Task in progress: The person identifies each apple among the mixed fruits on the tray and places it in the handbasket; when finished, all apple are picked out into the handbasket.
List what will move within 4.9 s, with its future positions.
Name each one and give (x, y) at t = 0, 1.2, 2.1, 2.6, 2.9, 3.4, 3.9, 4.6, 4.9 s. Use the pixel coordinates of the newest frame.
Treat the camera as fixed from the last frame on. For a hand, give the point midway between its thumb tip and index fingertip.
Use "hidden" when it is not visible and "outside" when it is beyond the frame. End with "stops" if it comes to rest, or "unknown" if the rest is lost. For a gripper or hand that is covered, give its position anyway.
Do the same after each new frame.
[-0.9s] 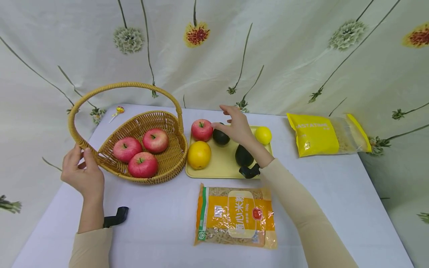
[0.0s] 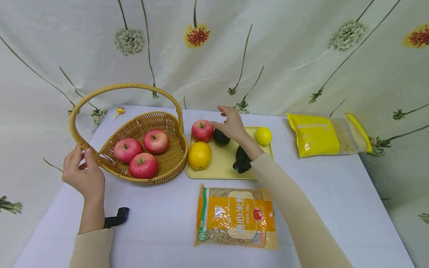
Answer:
red apple: (202, 131) (202, 131) (202, 131) (201, 131) (201, 131) (202, 131) (203, 127) (208, 134) (194, 141)
right hand: (206, 115) (199, 122) (195, 126) (194, 129) (193, 129) (194, 129) (195, 125) (200, 132) (186, 140)

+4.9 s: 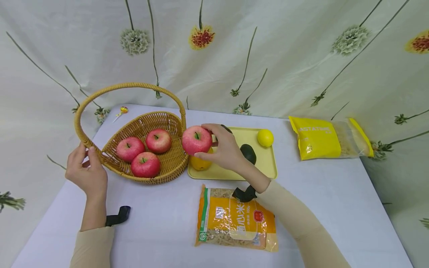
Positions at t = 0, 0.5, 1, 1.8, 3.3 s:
red apple: (197, 141) (168, 146) (166, 149) stops
right hand: (189, 140) (161, 143) (158, 146) (156, 146) (158, 150)

